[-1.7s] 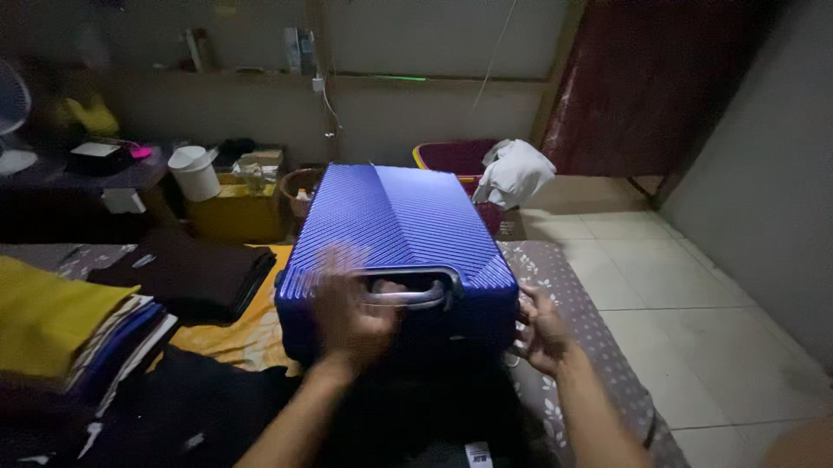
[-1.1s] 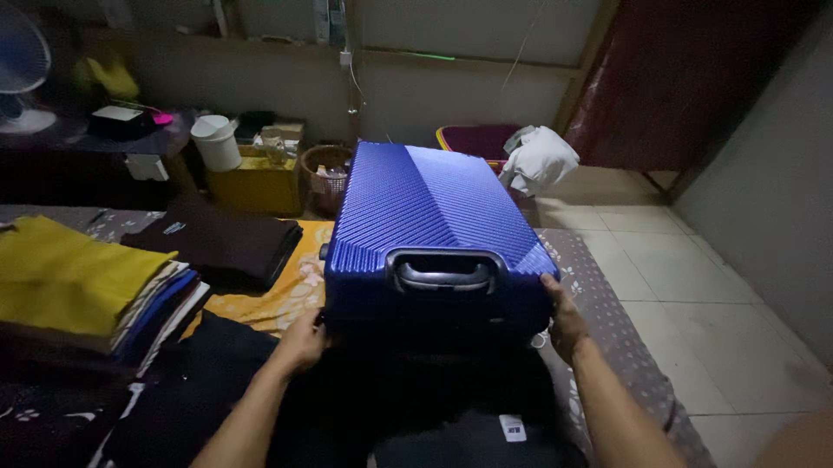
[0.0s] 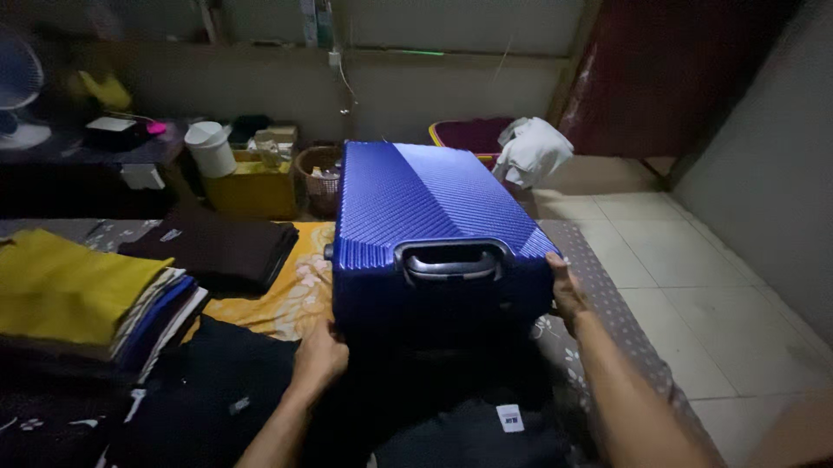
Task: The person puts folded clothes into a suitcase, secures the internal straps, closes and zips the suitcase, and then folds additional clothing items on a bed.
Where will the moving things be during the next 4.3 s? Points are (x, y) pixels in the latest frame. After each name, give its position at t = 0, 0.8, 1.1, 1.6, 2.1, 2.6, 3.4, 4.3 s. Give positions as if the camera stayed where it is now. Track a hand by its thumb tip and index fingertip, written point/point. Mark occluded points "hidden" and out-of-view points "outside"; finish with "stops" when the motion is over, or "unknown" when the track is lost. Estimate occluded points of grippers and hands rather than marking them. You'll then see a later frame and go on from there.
blue hard-shell suitcase: (439, 234) (399, 228) (392, 227) (399, 230) (445, 243) (449, 241) (427, 226) (428, 233)
left hand: (332, 340)/(329, 327) (290, 317)/(277, 297) (289, 311)/(273, 300) (281, 276)/(267, 270) (314, 245)/(318, 238) (319, 279)/(322, 263) (296, 304)/(296, 297) (334, 325)/(305, 300)
right hand: (549, 259)/(545, 263) (507, 264)/(494, 281) (486, 216)/(482, 247) (503, 247)/(505, 261) (547, 305)/(540, 310) (529, 322)/(536, 295) (453, 283)/(454, 280) (458, 282)/(460, 287)

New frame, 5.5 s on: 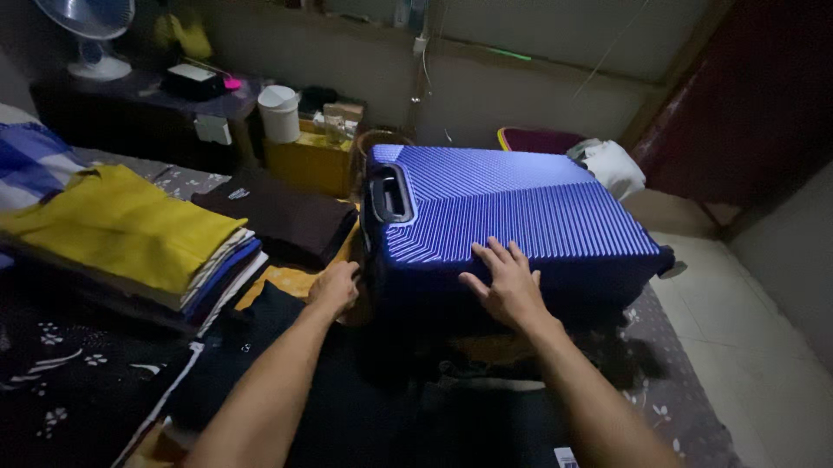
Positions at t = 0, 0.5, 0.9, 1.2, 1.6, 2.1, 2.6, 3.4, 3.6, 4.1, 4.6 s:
blue hard-shell suitcase: (508, 234) (507, 238) (513, 240) (518, 236) (521, 241) (524, 240) (519, 240) (504, 240) (512, 245) (542, 238) (535, 219)
left hand: (354, 282)/(357, 273) (356, 296)/(356, 293) (356, 302)/(355, 290) (360, 315)/(359, 306) (376, 334)/(370, 331) (384, 341)/(380, 339) (425, 342)/(414, 341) (392, 333)/(393, 342) (395, 327)/(393, 330) (398, 281)/(345, 274) (392, 221)/(348, 185)
right hand: (461, 279)/(475, 246) (463, 276)/(475, 246) (453, 283)/(475, 246) (454, 276)/(473, 244) (455, 274)/(475, 243) (455, 278)/(475, 243) (465, 277)/(485, 242) (530, 318)/(537, 297) (536, 311)/(544, 296) (577, 223)/(585, 215) (536, 165)/(545, 146)

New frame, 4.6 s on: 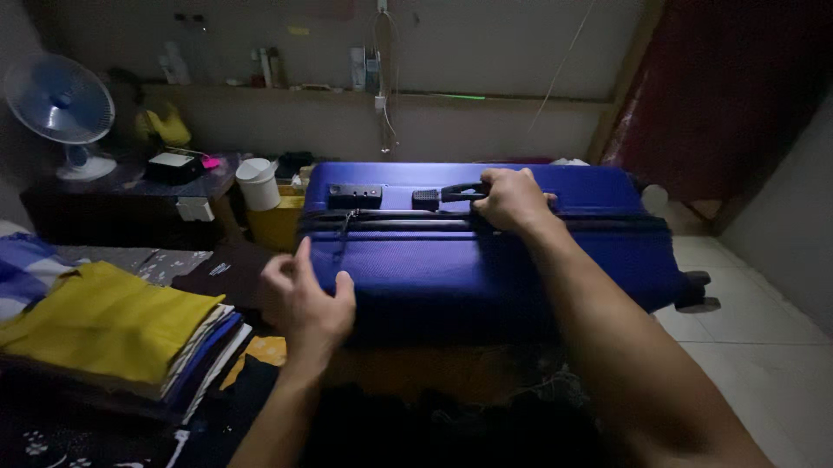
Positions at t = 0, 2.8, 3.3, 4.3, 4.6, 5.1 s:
blue hard-shell suitcase: (488, 254) (433, 260) (434, 249) (419, 255) (415, 248) (418, 256)
left hand: (345, 281)/(301, 253) (363, 214)/(354, 189) (365, 209)/(357, 184) (382, 204)/(388, 177) (384, 201)/(389, 176) (413, 203)/(414, 173)
right hand: (475, 206)/(482, 187) (570, 334)/(552, 335) (581, 343)/(574, 340) (600, 338)/(590, 339) (603, 322)/(598, 325) (640, 280)/(638, 290)

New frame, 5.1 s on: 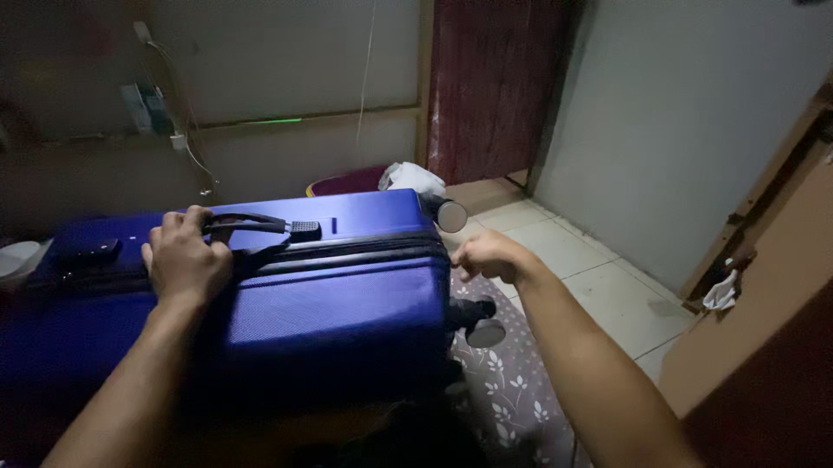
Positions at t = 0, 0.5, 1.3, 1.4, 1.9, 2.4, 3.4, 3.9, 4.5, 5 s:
blue hard-shell suitcase: (234, 306) (236, 310) (294, 315) (297, 313) (323, 308) (327, 302) (324, 315) (322, 313) (328, 307) (331, 303)
left hand: (212, 249)/(206, 216) (227, 242)/(224, 213) (279, 237)/(272, 214) (275, 236)/(271, 213) (173, 247)/(152, 229) (148, 281)/(125, 269) (137, 292)/(127, 282) (144, 292)/(149, 281) (133, 287)/(122, 281) (138, 291)/(123, 283)
right hand: (457, 260)/(458, 269) (435, 229)/(440, 233) (370, 210)/(384, 208) (359, 210)/(372, 208) (309, 215)/(325, 214) (253, 228)/(270, 225) (157, 260)/(168, 268) (167, 259)/(178, 268) (171, 252)/(179, 258) (156, 267)/(171, 258)

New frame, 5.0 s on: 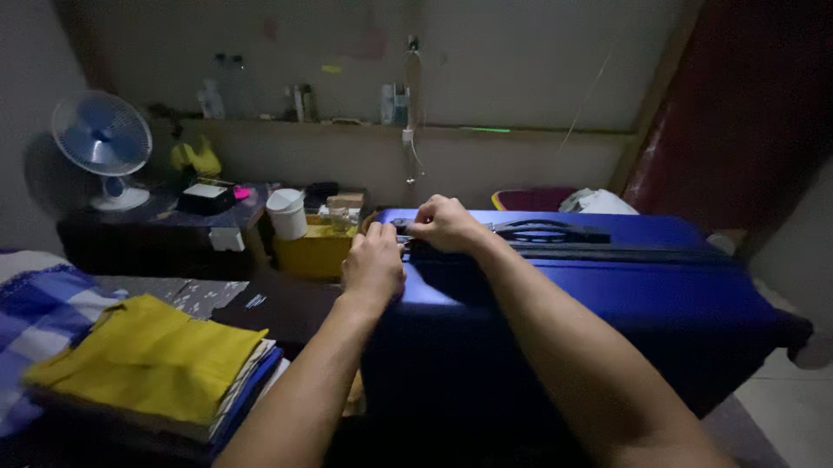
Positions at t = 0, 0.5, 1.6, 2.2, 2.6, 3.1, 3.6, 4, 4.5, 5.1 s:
left hand: (403, 248)/(391, 237) (395, 249)/(384, 238) (412, 219)/(405, 221) (408, 231)/(408, 226) (410, 235)/(410, 231) (408, 228)/(406, 222) (413, 235)/(406, 229) (408, 237)/(406, 229) stops
right hand: (410, 231)/(418, 226) (423, 224)/(432, 230) (423, 231)/(432, 232) (427, 227)/(429, 226) (425, 231)/(429, 230) (430, 238)/(425, 222) (427, 235)/(424, 226) (427, 239)/(421, 229) (423, 238)/(424, 238) (431, 241)/(419, 224)

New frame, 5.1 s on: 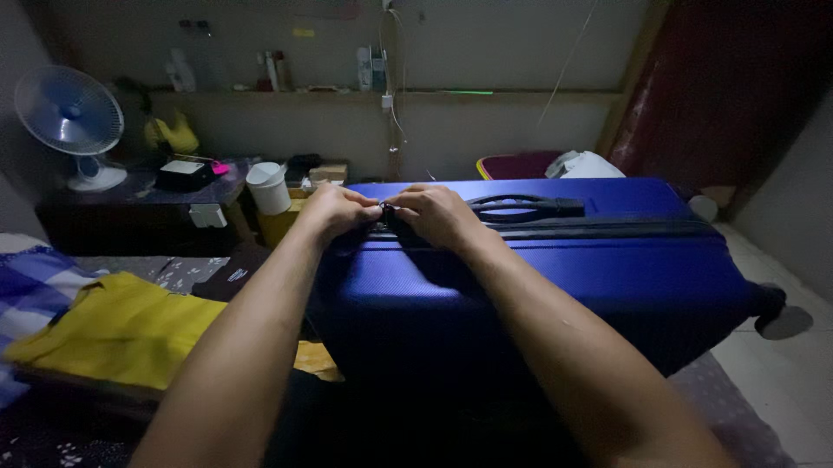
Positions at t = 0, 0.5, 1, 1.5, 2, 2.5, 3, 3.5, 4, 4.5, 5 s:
left hand: (378, 213)/(375, 204) (375, 214)/(373, 202) (376, 210)/(374, 198) (384, 214)/(376, 204) (387, 217)/(380, 204) (344, 207)/(347, 200) (352, 209)/(352, 198) (355, 205)/(374, 194) (357, 211)/(371, 201) (351, 210)/(365, 200) (340, 214)/(353, 205)
right hand: (399, 213)/(386, 197) (394, 215)/(375, 199) (397, 208)/(382, 200) (390, 209)/(381, 202) (397, 214)/(384, 213) (400, 210)/(393, 195) (399, 204)/(403, 189) (398, 212)/(401, 198) (396, 217)/(399, 207) (399, 213)/(402, 202) (414, 208)/(413, 201)

